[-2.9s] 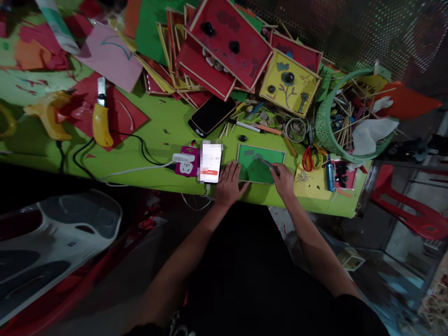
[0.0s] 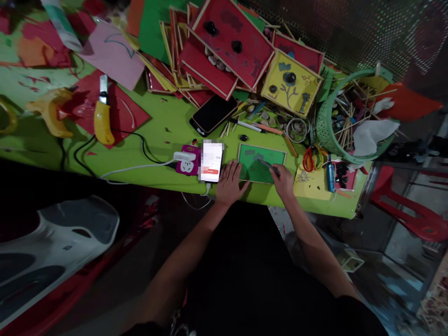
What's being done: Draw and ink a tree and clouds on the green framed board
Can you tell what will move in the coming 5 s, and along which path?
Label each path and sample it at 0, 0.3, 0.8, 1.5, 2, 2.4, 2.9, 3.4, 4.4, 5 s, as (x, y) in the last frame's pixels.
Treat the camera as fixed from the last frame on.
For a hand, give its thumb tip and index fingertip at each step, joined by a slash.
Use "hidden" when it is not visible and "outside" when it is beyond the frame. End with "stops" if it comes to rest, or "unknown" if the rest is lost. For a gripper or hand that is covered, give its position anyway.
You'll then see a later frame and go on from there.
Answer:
dark grey marker pen: (271, 167) (270, 167) (272, 168) (273, 167) (274, 168) (273, 167) (272, 166) (279, 158) (289, 148) (281, 150)
left hand: (248, 181)/(241, 162) (248, 181)/(241, 163) (248, 181)/(241, 163) (248, 181)/(240, 162) (248, 181)/(241, 162) (248, 181)/(240, 163) (248, 181)/(240, 162) (250, 176)/(242, 161) (300, 190)/(293, 187) (245, 132)/(248, 133)
right hand: (271, 169)/(270, 168) (271, 169)/(269, 168) (272, 170)/(270, 168) (273, 169)/(271, 168) (274, 169)/(272, 168) (273, 168)/(271, 167) (272, 168)/(271, 168) (281, 161)/(279, 161) (287, 149)/(290, 147) (281, 149)/(283, 147)

